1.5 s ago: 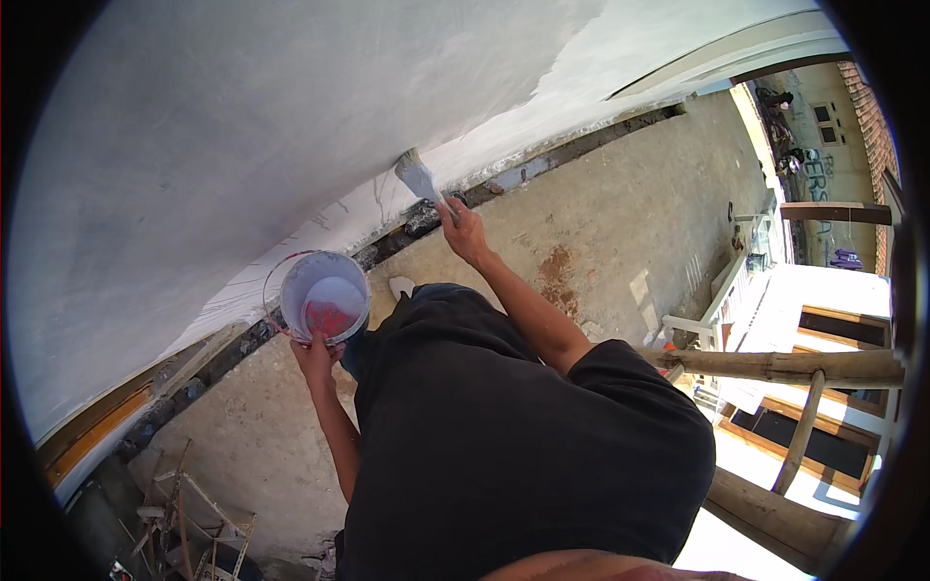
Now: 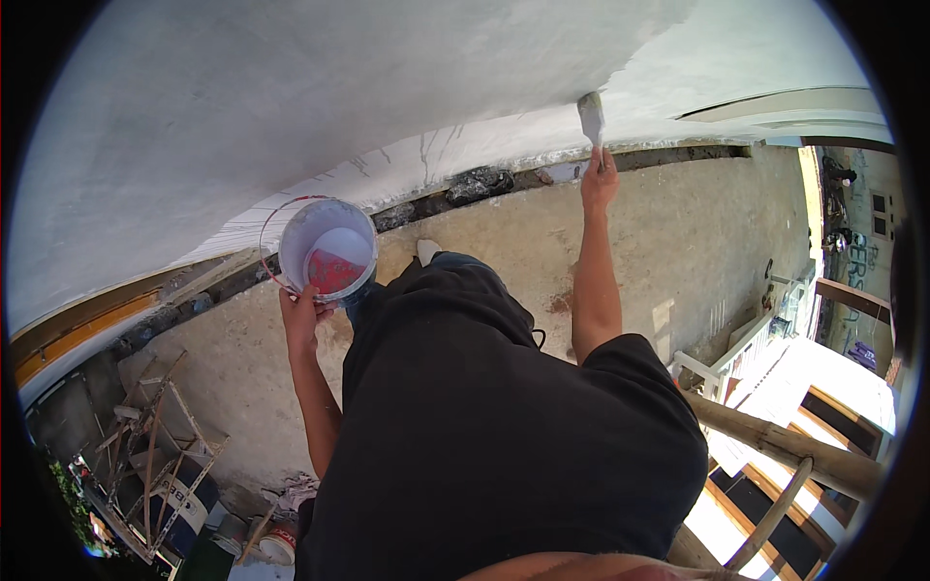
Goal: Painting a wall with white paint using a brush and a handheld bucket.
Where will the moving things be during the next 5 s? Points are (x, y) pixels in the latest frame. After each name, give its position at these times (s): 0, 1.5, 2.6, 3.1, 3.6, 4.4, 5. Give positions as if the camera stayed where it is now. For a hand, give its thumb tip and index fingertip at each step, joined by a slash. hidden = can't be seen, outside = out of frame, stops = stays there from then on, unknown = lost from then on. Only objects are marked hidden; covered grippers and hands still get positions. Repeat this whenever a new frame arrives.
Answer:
paint brush: (593, 126) (700, 128) (649, 101) (671, 91) (680, 78) (669, 109) (624, 127)
right hand: (591, 151)/(594, 151) (686, 142)/(691, 144) (658, 126)/(662, 130) (683, 119)/(671, 126) (695, 111)/(682, 115) (658, 131)/(660, 130) (613, 141)/(622, 143)

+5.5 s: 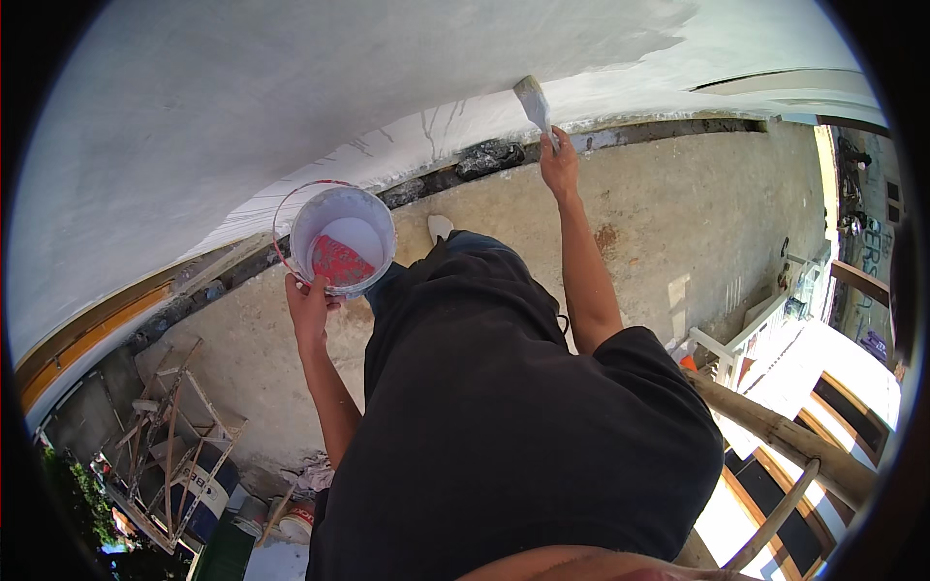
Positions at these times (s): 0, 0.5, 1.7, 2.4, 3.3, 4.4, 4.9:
paint brush: (536, 109) (483, 121) (552, 119) (486, 119) (364, 191) (339, 203) (323, 277)
small paint bucket with red handle: (343, 240) (339, 246) (329, 273) (319, 279) (319, 288) (317, 293) (306, 287)
left hand: (323, 274)/(312, 273) (322, 280)/(312, 280) (312, 311)/(304, 311) (309, 314)/(302, 315) (312, 326)/(305, 328) (311, 324)/(302, 328) (300, 310)/(289, 311)
right hand: (550, 134)/(555, 129) (491, 141)/(501, 136) (532, 129)/(539, 134) (477, 142)/(485, 146) (387, 200)/(395, 191) (372, 207)/(374, 197) (341, 273)/(340, 266)

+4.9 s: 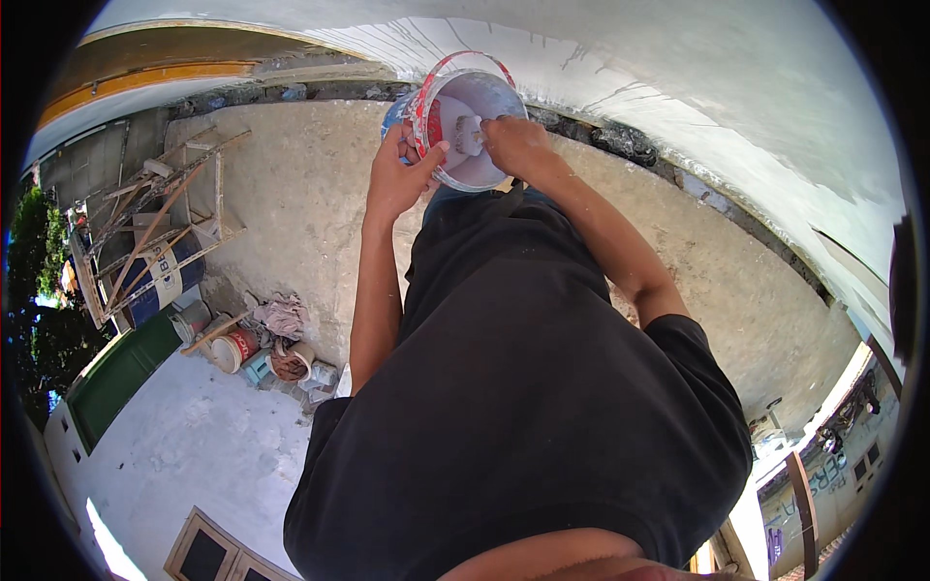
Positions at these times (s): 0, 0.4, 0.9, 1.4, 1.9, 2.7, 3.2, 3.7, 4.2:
paint brush: (469, 135) (428, 127) (404, 117) (404, 108) (448, 72) (611, 80) (596, 80) (546, 64) (569, 68)
small paint bucket with red handle: (465, 131) (408, 120) (370, 124) (364, 114) (338, 125) (334, 241) (332, 206) (339, 215) (339, 222)
left hand: (445, 146)/(425, 142) (389, 137)/(376, 133) (351, 144)/(342, 134) (342, 135)/(337, 128) (321, 149)/(315, 153) (336, 254)/(339, 264) (329, 230)/(333, 235) (338, 234)/(341, 241) (340, 243)/(346, 245)
right hand: (491, 143)/(492, 137) (448, 131)/(455, 121) (425, 135)/(437, 132) (423, 137)/(431, 133) (455, 99)/(466, 96) (584, 88)/(586, 99) (587, 99)/(598, 109) (534, 86)/(544, 93) (546, 82)/(560, 90)

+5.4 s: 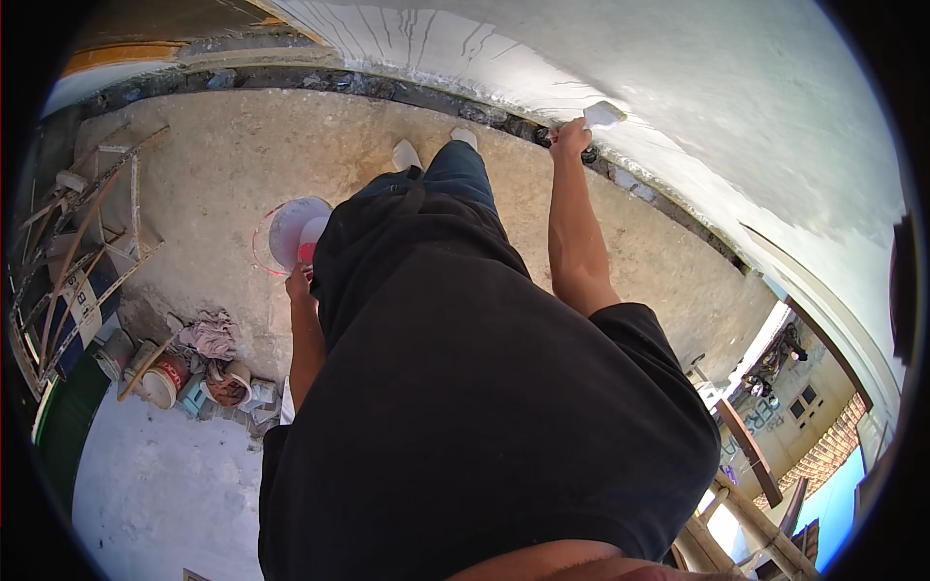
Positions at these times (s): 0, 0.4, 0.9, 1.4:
paint brush: (599, 116) (532, 74) (524, 77) (643, 151)
left hand: (303, 262)/(309, 265) (302, 263)/(307, 267) (308, 270)/(312, 274) (313, 283)/(318, 285)
right hand: (578, 113)/(571, 118) (527, 97)/(529, 102) (516, 99)/(522, 100) (616, 144)/(615, 150)

